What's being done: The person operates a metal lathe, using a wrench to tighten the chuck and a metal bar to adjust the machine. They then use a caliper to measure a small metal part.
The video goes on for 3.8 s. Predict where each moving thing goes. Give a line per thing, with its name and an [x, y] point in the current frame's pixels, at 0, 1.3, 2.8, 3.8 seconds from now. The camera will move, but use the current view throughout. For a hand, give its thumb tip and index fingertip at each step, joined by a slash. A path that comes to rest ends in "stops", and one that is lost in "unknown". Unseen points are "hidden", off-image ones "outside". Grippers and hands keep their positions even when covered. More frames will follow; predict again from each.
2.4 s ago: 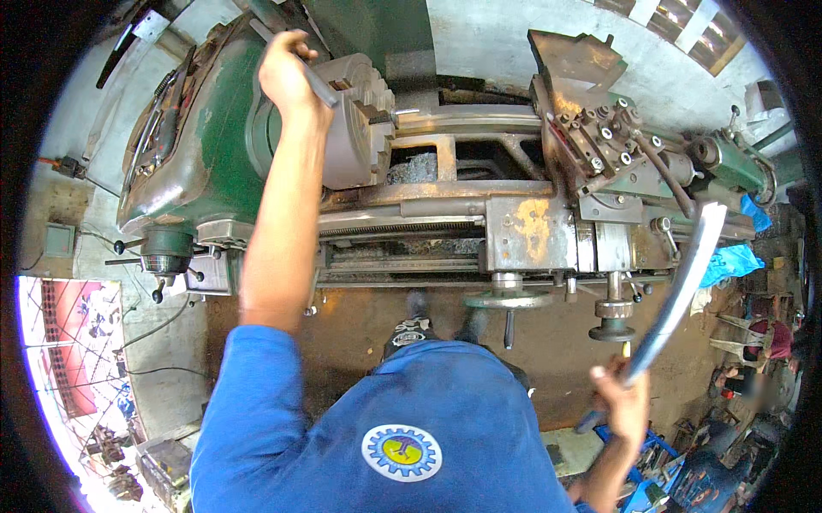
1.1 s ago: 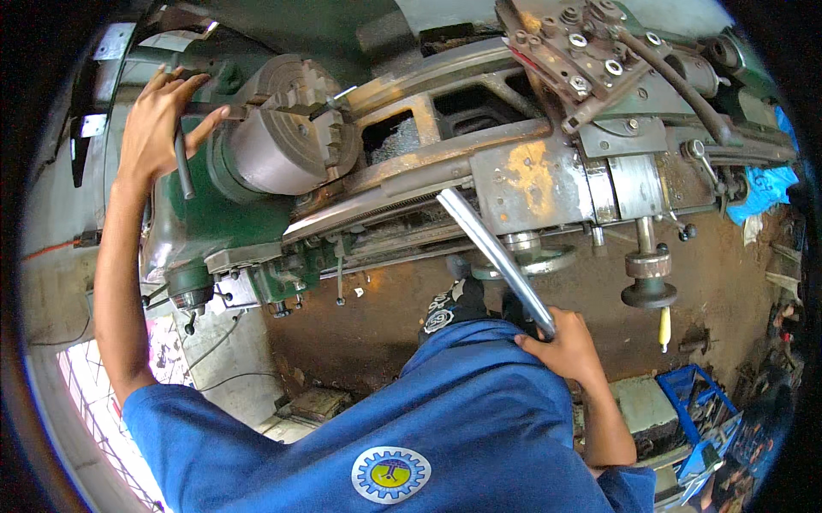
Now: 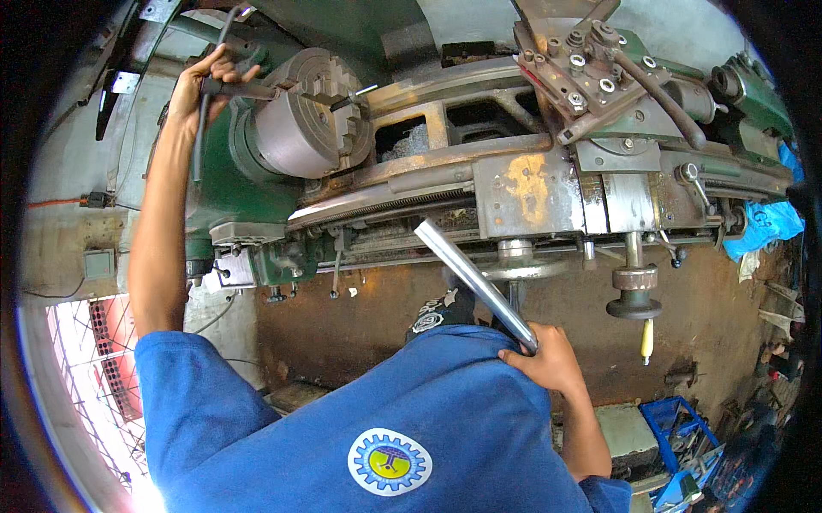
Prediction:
T-handle chuck key: [212, 87] [309, 233] [260, 41] [294, 20]
long shiny steel pipe: [479, 286] [440, 209] [403, 242] [402, 236]
round grey lathe chuck: [312, 115] [301, 118] [298, 120] [294, 123]
left hand: [218, 50]/[209, 72] [316, 215]/[313, 217] [263, 75]/[249, 50] [296, 27]/[296, 16]
right hand: [504, 357]/[524, 349] [439, 220]/[455, 236] [405, 322]/[437, 340] [395, 338]/[404, 377]

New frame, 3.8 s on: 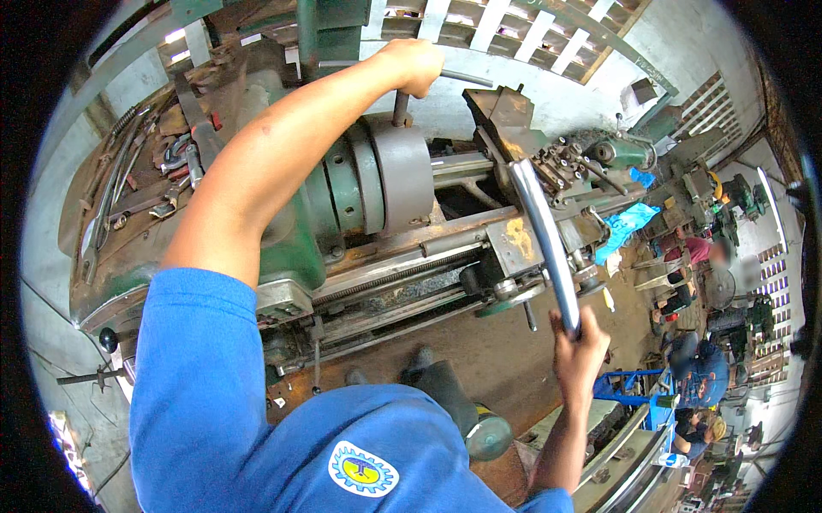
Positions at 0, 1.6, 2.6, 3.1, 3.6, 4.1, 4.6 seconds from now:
T-handle chuck key: [408, 80] [354, 74] [386, 83] [384, 87] [375, 89] [365, 92] [300, 89]
long shiny steel pipe: [551, 250] [486, 74] [545, 267] [526, 250] [531, 234] [534, 248] [534, 248]
left hand: [410, 87]/[411, 77] [335, 76]/[319, 76] [383, 106]/[385, 94] [394, 78]/[382, 86] [386, 80]/[373, 89] [374, 85]/[362, 92] [312, 90]/[309, 94]
right hand: [557, 314]/[575, 332] [525, 90]/[517, 83] [571, 307]/[575, 304] [534, 272]/[538, 266] [535, 252]/[545, 251] [475, 219]/[483, 208] [503, 242]/[510, 234]

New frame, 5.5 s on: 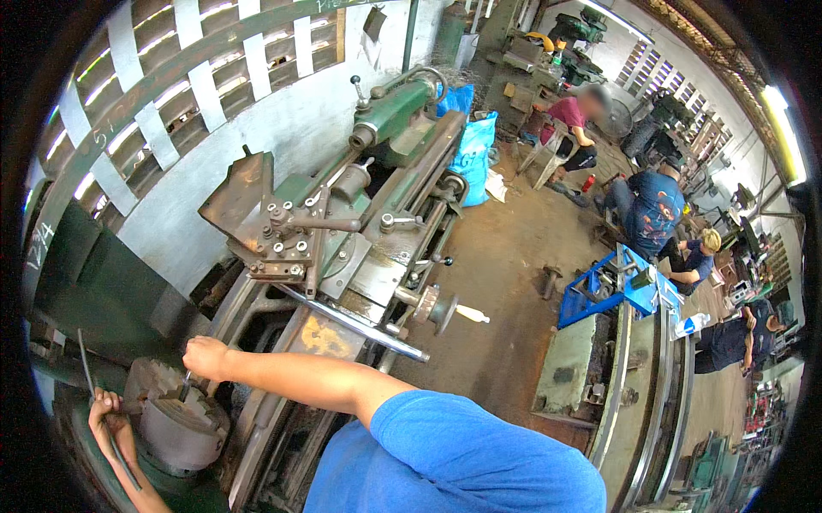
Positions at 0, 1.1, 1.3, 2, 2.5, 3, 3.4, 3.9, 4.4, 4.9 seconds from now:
T-handle chuck key: [103, 410] [100, 407] [102, 408] [113, 413] [102, 404] [102, 408] [83, 444] hidden hidden hidden
dark slotted metal sleeve: [183, 389] [183, 389] [183, 389] [183, 389] [188, 378] [187, 381] [201, 374] [256, 412] [270, 449] outside
left hand: [103, 397]/[100, 393] [102, 398]/[100, 399] [98, 390]/[100, 388] [101, 406]/[98, 391] [100, 378]/[100, 393] [97, 379]/[107, 389] [94, 430]/[78, 424] unknown
right hand: [206, 371]/[205, 368] [193, 377]/[193, 369] [198, 379]/[200, 370] [194, 369]/[199, 361] [200, 362]/[199, 356] [201, 371]/[202, 355] [224, 349]/[226, 340] [283, 383]/[276, 369] [299, 420]/[290, 402] outside

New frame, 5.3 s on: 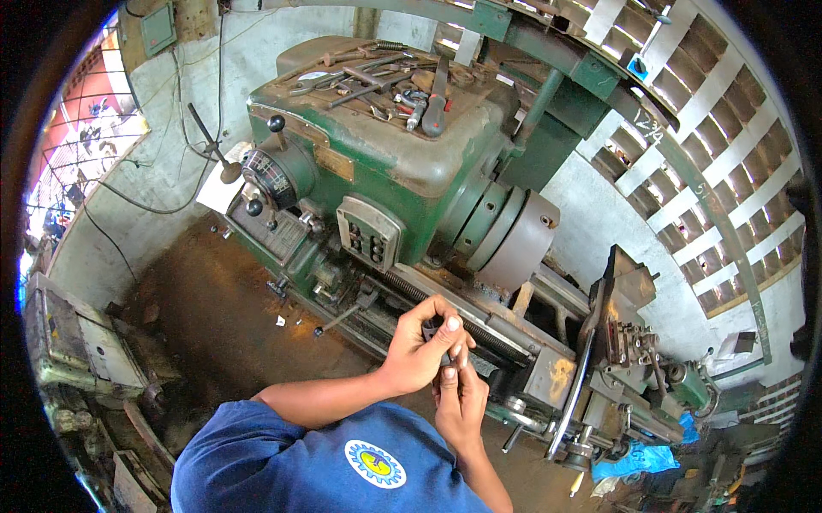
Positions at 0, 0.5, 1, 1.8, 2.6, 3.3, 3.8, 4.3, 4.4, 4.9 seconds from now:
dark slotted metal sleeve: [439, 336] [392, 353] [238, 276] hidden [392, 320] [349, 354] [304, 302] [263, 215] [263, 229] [287, 222]
left hand: [457, 320]/[452, 332] [397, 314]/[400, 340] [234, 233]/[244, 256] [328, 383]/[328, 341] [390, 347]/[390, 305] [342, 371]/[345, 337] [311, 341]/[325, 304] [277, 230]/[281, 230] [277, 246]/[281, 243] [306, 237]/[300, 232]
right hand: [445, 365]/[439, 365] [404, 374]/[393, 374] [262, 305]/[272, 316] [335, 367]/[347, 374] [400, 323]/[403, 343] [367, 354]/[354, 376] [335, 328]/[325, 350] [418, 116]/[420, 108] [428, 122]/[426, 116] [416, 87]/[416, 86]

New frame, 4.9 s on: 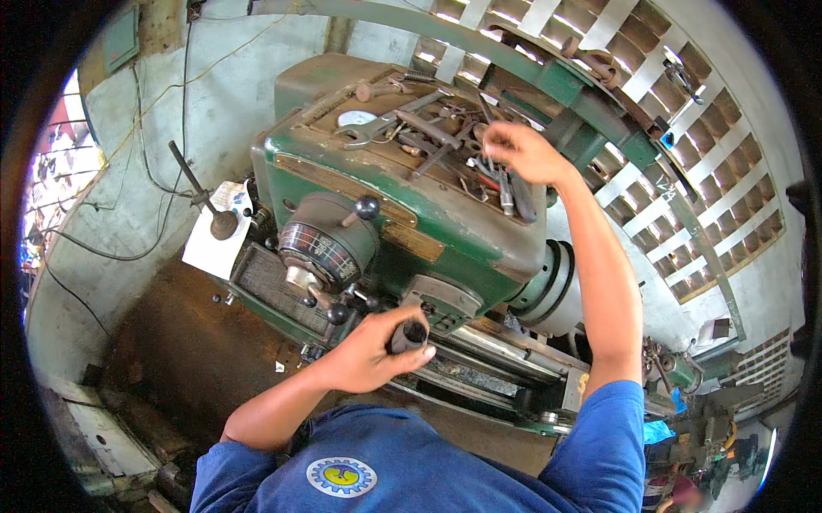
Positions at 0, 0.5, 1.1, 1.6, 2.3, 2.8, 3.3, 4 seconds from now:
dark slotted metal sleeve: [408, 337] [488, 202] [482, 226] [458, 166] [447, 160] [495, 142] [494, 139] [487, 136]
small steel pin: hidden [498, 174] [502, 220] hidden hidden [508, 106] hidden hidden
flat dark steel bar: hidden hidden hidden hidden [511, 148] [615, 116] [623, 107] [572, 124]
left hand: [436, 351]/[419, 343] [516, 217]/[501, 201] [509, 225]/[500, 204] [471, 163]/[475, 175] [447, 120]/[466, 139] [502, 116]/[515, 124] [506, 110]/[518, 123] [495, 105]/[507, 118]
right hand: [489, 151]/[487, 147] [519, 165]/[503, 153] [510, 210]/[490, 195] [434, 170]/[452, 160] [498, 133]/[508, 139] [551, 101]/[545, 93] [551, 111]/[549, 95] [539, 112]/[538, 108]

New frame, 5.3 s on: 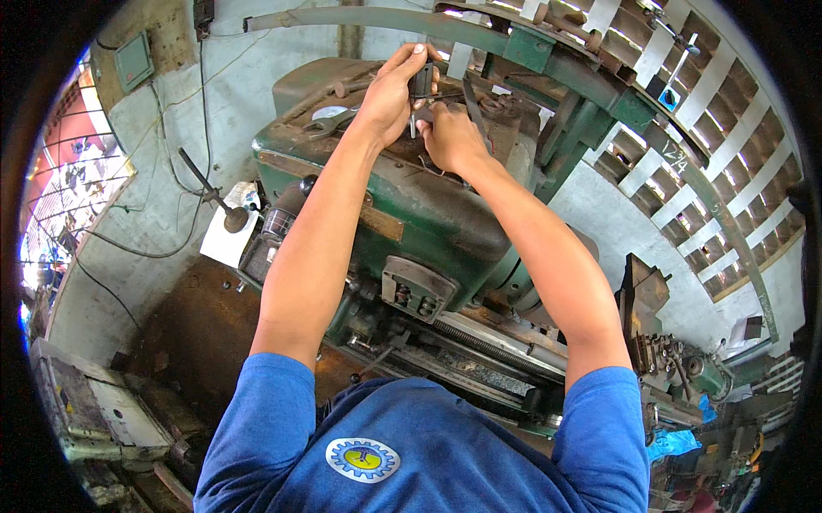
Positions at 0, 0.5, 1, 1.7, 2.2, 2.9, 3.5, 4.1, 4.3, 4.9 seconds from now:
dark slotted metal sleeve: [420, 81] [437, 98] [430, 91] [431, 217] [438, 232] [447, 242] [448, 239] [443, 242] [443, 242] [430, 242]
small steel pin: [414, 126] [397, 137] [443, 148] [484, 214] [509, 230] [529, 236] [529, 232] [525, 232] [524, 232] [513, 228]
small steel pin: hidden [459, 83] [508, 101] [490, 255] [512, 262] [542, 243] [543, 236] [537, 238] [536, 237] [525, 232]
flat dark steel bar: [426, 117] [430, 134] stops
left hand: [420, 47]/[437, 58] [456, 68]/[461, 95] [433, 43]/[450, 80] [474, 213]/[472, 204] [485, 228]/[487, 219] [491, 245]/[494, 233] [496, 240]/[497, 229] [489, 244]/[490, 232] [489, 244]/[489, 232] [483, 245]/[481, 228]
right hand: [420, 123]/[436, 124] [456, 76]/[449, 73] [540, 89]/[531, 95] [510, 224]/[503, 221] [545, 237]/[539, 226] [588, 229]/[573, 223] [590, 221]/[577, 218] [579, 218]/[569, 218] [578, 216]/[568, 217] [565, 209]/[556, 210]

